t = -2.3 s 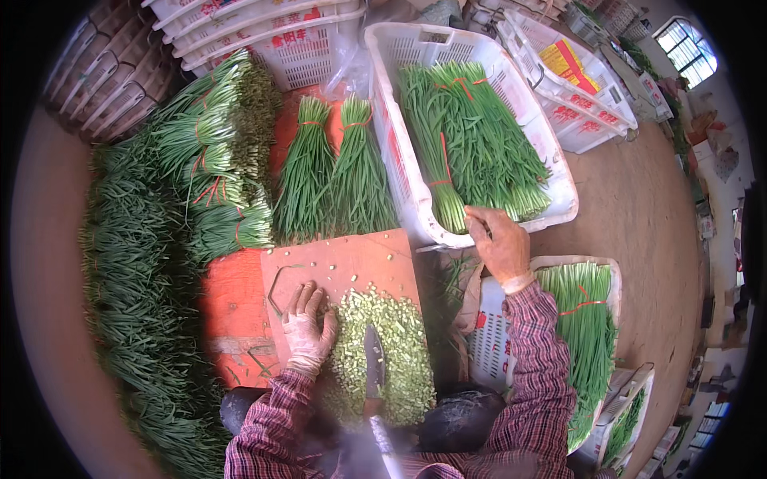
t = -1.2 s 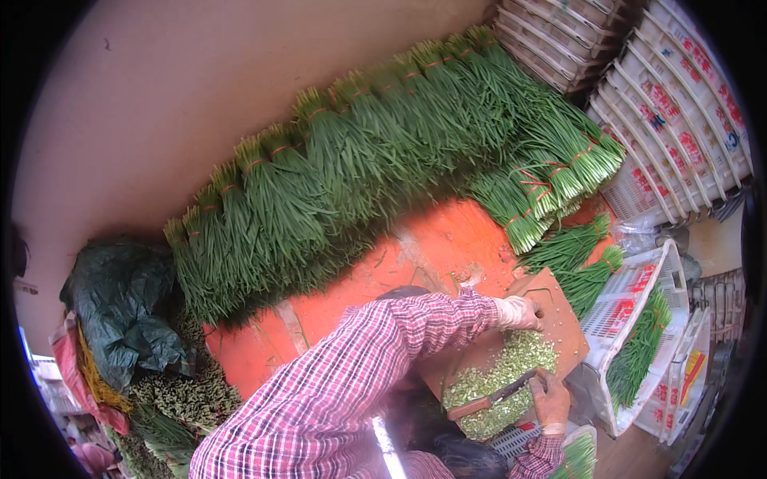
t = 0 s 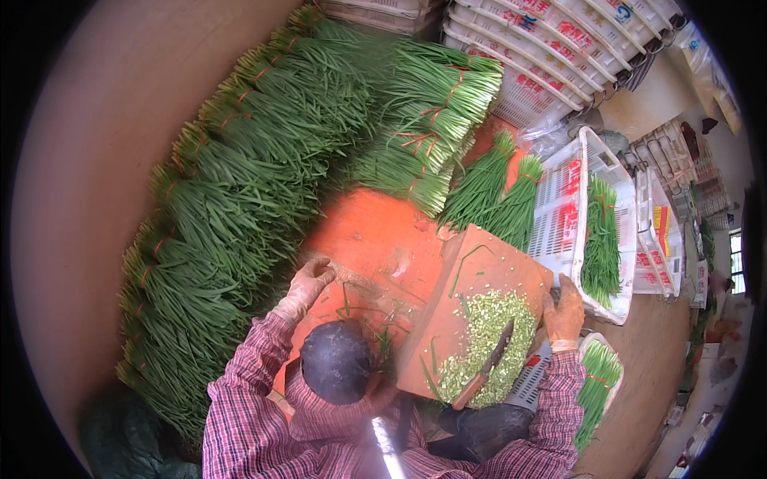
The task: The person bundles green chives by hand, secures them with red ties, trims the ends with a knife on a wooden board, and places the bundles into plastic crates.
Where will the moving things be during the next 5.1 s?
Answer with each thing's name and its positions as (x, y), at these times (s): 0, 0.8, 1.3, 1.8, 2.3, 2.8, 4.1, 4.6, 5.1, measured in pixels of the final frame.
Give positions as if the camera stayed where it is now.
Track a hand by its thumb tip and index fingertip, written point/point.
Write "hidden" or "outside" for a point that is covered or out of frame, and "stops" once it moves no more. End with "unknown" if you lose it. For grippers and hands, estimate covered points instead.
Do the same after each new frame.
chive bundle with red tie: hidden (438, 90) (438, 102) (386, 196) (505, 346) (500, 345) (422, 322) stops
knife with wooden handle: (488, 365) (488, 365) (488, 365) (488, 365) hidden hidden (473, 396) (458, 389) (462, 365)
left hand: (333, 274)/(325, 260) (469, 123)/(474, 96) (440, 82)/(432, 68) (274, 101)/(305, 87) (625, 145)/(591, 162) (557, 343)/(558, 258) (446, 368)/(475, 316) (452, 360)/(471, 327) (451, 360)/(469, 329)
right hand: (548, 295)/(564, 276) (570, 279)/(586, 260) (565, 274)/(583, 254) (550, 277)/(568, 255) (507, 376)/(552, 290) (506, 348)/(541, 312) (458, 409)/(466, 405) (443, 403)/(449, 402) (452, 380)/(452, 380)

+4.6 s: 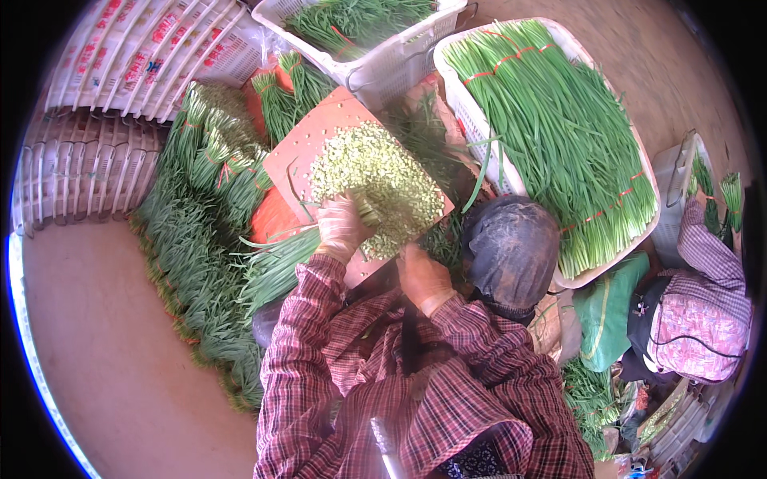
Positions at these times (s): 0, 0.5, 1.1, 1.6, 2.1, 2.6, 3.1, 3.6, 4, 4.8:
chive bundle with red tie: (306, 247) (306, 247) (307, 246) (297, 249) (310, 246) (309, 256) (310, 230) (318, 223) (321, 221) (341, 227)
knife with wooden handle: (393, 239) (381, 220) (390, 229) (367, 194) (369, 200) (369, 200) hidden hidden hidden hidden
left hand: (372, 226)/(346, 196) (372, 227)/(348, 198) (376, 227)/(350, 193) (355, 244)/(331, 201) (355, 268)/(333, 240) (316, 273)/(346, 245) (322, 250)/(329, 225) (331, 256)/(341, 231) (335, 255)/(346, 230) (345, 253)/(368, 219)
right hand: (399, 261)/(409, 254) (388, 239)/(395, 235) (398, 251)/(407, 247) (382, 218)/(395, 189) (352, 264)/(352, 228) (356, 282)/(354, 249) (375, 295)/(373, 227) (370, 253)/(381, 187) (375, 252)/(370, 213) (353, 251)/(368, 223)

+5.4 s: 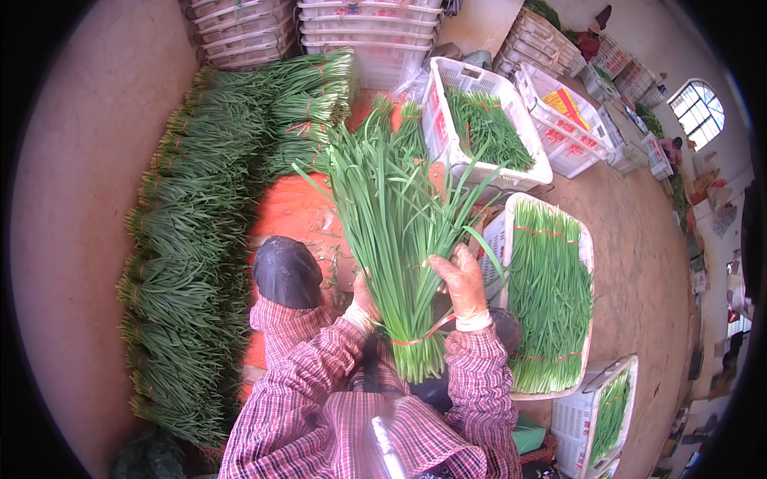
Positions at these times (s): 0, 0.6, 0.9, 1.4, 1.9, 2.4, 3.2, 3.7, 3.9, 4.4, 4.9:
left hand: (369, 263)/(402, 257) (378, 272)/(402, 262) (381, 276)/(400, 269) (383, 277)/(403, 270) (379, 275)/(403, 267) (373, 274)/(398, 263) (376, 273)/(400, 266) (367, 270)/(393, 266) stops
right hand: (435, 257)/(433, 247) (447, 252)/(453, 237) (459, 227)/(461, 213) (436, 204)/(441, 192) (445, 202)/(447, 203) (458, 209)/(458, 201) (427, 259)/(426, 250) (415, 265)/(431, 240) (418, 268)/(431, 247) (419, 276)/(429, 251) (414, 274)/(420, 264)

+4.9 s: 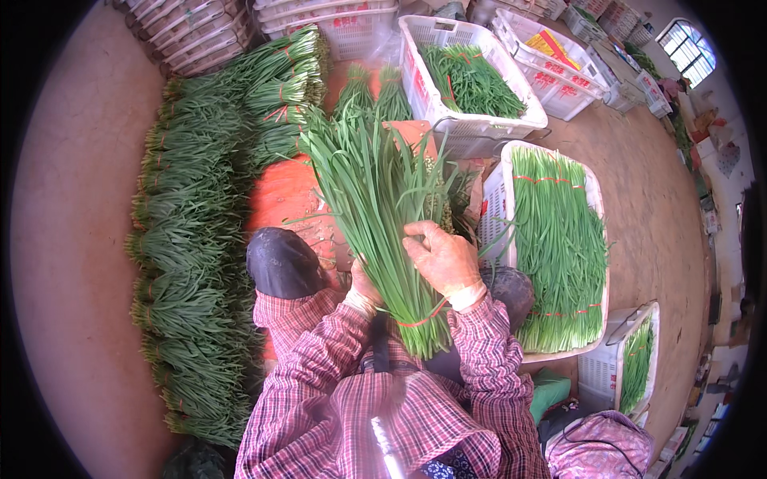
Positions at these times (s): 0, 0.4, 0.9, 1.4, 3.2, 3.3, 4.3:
chive bundle with red tie: (383, 237) (385, 235) (380, 237) (362, 233) (363, 239) (364, 239) (353, 229)
left hand: (360, 248)/(392, 238) (364, 245)/(393, 240) (350, 241)/(372, 232) (331, 238)/(353, 227) (339, 238)/(357, 225) (338, 238)/(355, 224) (327, 224)/(345, 212)
right hand: (407, 244)/(414, 233) (409, 242)/(416, 241) (475, 223)/(478, 225) (482, 232)/(484, 228) (411, 246)/(414, 246) (415, 245)/(416, 244) (447, 231)/(431, 236)

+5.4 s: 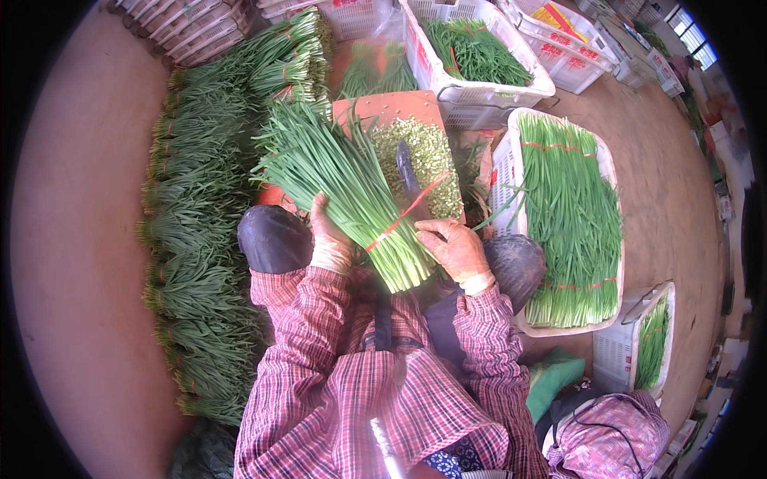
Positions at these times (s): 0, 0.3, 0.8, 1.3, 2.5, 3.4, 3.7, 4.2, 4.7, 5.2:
chive bundle with red tie: (350, 198) (348, 202) (375, 188) (402, 198) (395, 193) (387, 194) (391, 192) (398, 200) (388, 200) (391, 201)
left hand: (321, 194)/(341, 181) (322, 191)/(343, 180) (359, 170)/(372, 172) (371, 212)/(393, 222) (381, 212)/(381, 200) (385, 218)/(386, 209) (391, 220)/(392, 211) (379, 214)/(387, 206) (377, 218)/(382, 210) (383, 221)/(383, 211)
right hand: (420, 237)/(421, 227) (429, 261)/(432, 256) (393, 234)/(390, 218) (430, 217)/(395, 225) (418, 220)/(419, 209) (393, 165)/(396, 163) (395, 155)/(401, 150) (434, 158)/(437, 159) (411, 182)/(412, 184) (394, 171)/(400, 167)

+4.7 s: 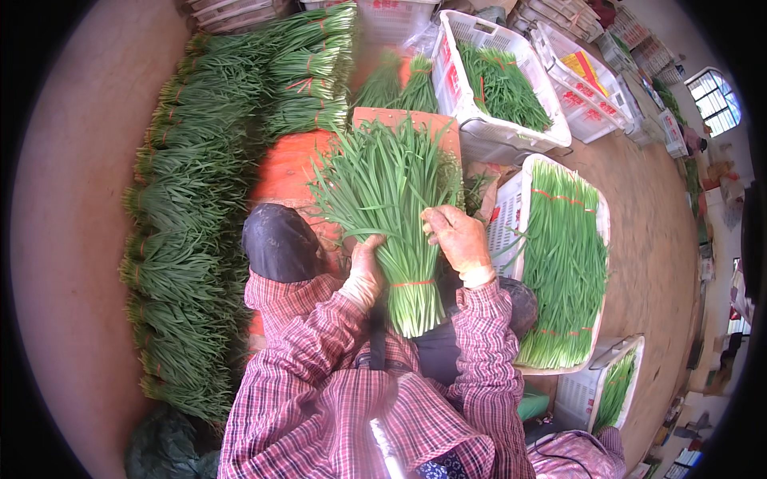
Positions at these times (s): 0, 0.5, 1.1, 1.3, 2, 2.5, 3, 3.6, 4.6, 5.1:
chive bundle with red tie: (399, 223) (402, 224) (402, 224) (392, 223) (388, 220) (393, 225) (394, 226) (402, 181) (423, 208) (405, 135)
left hand: (382, 237)/(387, 230) (389, 243)/(390, 232) (385, 239)/(390, 231) (376, 229)/(387, 224) (372, 227)/(385, 219) (379, 234)/(383, 226) (372, 225)/(388, 217) (369, 177)/(389, 184) (384, 211)/(422, 242) (428, 153)/(438, 189)
right hand: (430, 212)/(428, 214) (413, 197)/(417, 193) (420, 203)/(424, 207) (428, 201)/(429, 208) (433, 249)/(430, 242) (404, 203)/(407, 201) (438, 257)/(439, 252) (417, 220)/(410, 217) (459, 225)/(426, 249) (448, 193)/(481, 162)

